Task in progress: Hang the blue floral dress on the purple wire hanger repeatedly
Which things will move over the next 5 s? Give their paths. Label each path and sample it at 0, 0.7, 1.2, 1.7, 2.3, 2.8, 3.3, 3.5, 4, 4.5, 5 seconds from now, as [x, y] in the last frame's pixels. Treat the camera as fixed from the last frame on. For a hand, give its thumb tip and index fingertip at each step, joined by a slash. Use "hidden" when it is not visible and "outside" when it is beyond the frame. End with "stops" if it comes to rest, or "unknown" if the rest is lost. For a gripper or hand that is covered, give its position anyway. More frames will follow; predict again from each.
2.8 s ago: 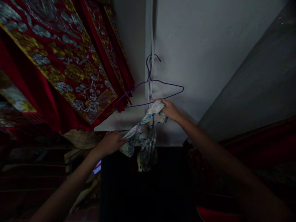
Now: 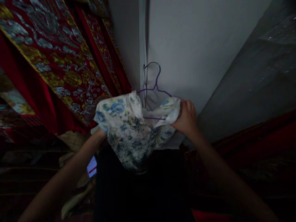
blue floral dress: [135, 131] [138, 129] [139, 128] [150, 123] [149, 128] [145, 125] [150, 128] [149, 136] [137, 160] [137, 145] [144, 133]
purple wire hanger: [155, 99] [148, 93] stops
left hand: [123, 115]/[128, 122] [128, 147]/[130, 142] [130, 153]/[127, 145] [147, 148]/[148, 150] [155, 125]/[150, 116] [131, 94]/[131, 97] [121, 133]/[122, 136] [127, 135]/[129, 137] [137, 135]/[140, 130] [121, 143]/[124, 143] [118, 110]/[123, 110]
right hand: [165, 114]/[174, 98] [162, 135]/[162, 134] [150, 137]/[150, 144] [145, 142]/[146, 150] [156, 103]/[154, 110] [150, 117]/[149, 123] [144, 144]/[145, 152] [150, 142]/[151, 151] [139, 160]/[135, 153] [149, 109]/[150, 113] [164, 112]/[169, 118]

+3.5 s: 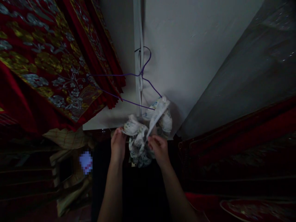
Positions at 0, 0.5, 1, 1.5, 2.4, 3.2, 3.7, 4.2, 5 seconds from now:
blue floral dress: [146, 129] [135, 156] [133, 139] [140, 127] [156, 120] [150, 117] [138, 172] [135, 132] [143, 121]
purple wire hanger: [135, 86] [135, 86] [135, 86] [135, 86] [135, 86] [148, 67] [125, 117] [121, 89] [133, 84]
left hand: [122, 130]/[124, 132] [133, 130]/[136, 124] [117, 138]/[119, 138] [111, 103]/[116, 103] [113, 85]/[112, 88] [114, 79]/[116, 74] [133, 114]/[141, 118] [97, 95]/[94, 84] [139, 136]/[142, 138]
right hand: [148, 136]/[149, 145] [136, 157]/[132, 149] [145, 101]/[146, 106] [162, 105]/[166, 110] [190, 97]/[195, 101] [191, 85]/[186, 90] [154, 174]/[141, 159] [166, 86]/[166, 93] [183, 99]/[188, 95]

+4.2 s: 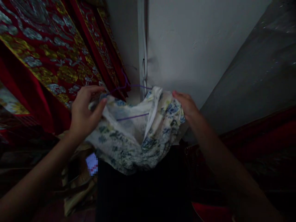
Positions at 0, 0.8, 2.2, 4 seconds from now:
blue floral dress: [140, 136] [148, 125] [146, 122] [152, 128]
purple wire hanger: [128, 96] [139, 92] stops
left hand: [107, 101]/[104, 91] [144, 139]/[146, 141] [141, 136]/[140, 130] unknown
right hand: [170, 92]/[170, 98] [188, 104]/[193, 100] [144, 124]/[143, 128] [151, 140]/[150, 147]

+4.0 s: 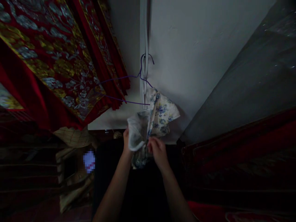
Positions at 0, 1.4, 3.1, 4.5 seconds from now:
blue floral dress: [150, 126] [138, 129] [146, 122] [140, 123]
purple wire hanger: [136, 88] [136, 88] [136, 88] [161, 88]
right hand: [149, 138]/[148, 145] [157, 104]/[159, 108] [184, 92]/[170, 96] [167, 109]/[174, 91]

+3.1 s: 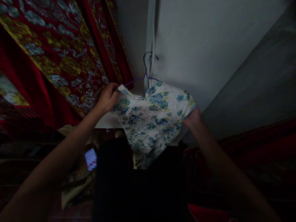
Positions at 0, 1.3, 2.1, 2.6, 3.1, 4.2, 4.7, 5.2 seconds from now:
blue floral dress: [149, 122] [143, 123] [144, 119] [143, 120] [148, 120] [151, 119] [152, 134] [157, 160]
purple wire hanger: [146, 81] [168, 89] [154, 84] stops
left hand: [119, 91]/[120, 88] [118, 111]/[128, 113] [140, 145]/[139, 138] [145, 144]/[143, 138] [150, 141]/[152, 143] [106, 113]/[108, 110] [131, 127]/[132, 128] [159, 143]/[159, 128]
right hand: [190, 93]/[174, 97] [171, 110]/[179, 92] [151, 135]/[150, 142] [148, 143]/[148, 151] [160, 83]/[159, 91] [144, 137]/[145, 146] [149, 151]/[154, 158] [163, 136]/[148, 135]

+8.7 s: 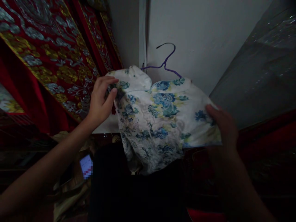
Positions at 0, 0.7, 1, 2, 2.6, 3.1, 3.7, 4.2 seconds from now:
blue floral dress: [157, 122] [121, 151] [136, 136] [146, 121] [147, 120] [146, 126] [154, 122] [144, 132]
purple wire hanger: [164, 70] [114, 126] [127, 101] [143, 81] [143, 81] [143, 81] [143, 81] [162, 87]
left hand: [116, 89]/[119, 83] [115, 117]/[113, 124] [114, 109]/[115, 100] [150, 141]/[150, 137] [147, 89]/[139, 83] [149, 103]/[144, 99] [148, 117]/[139, 104] [119, 102]/[119, 97]

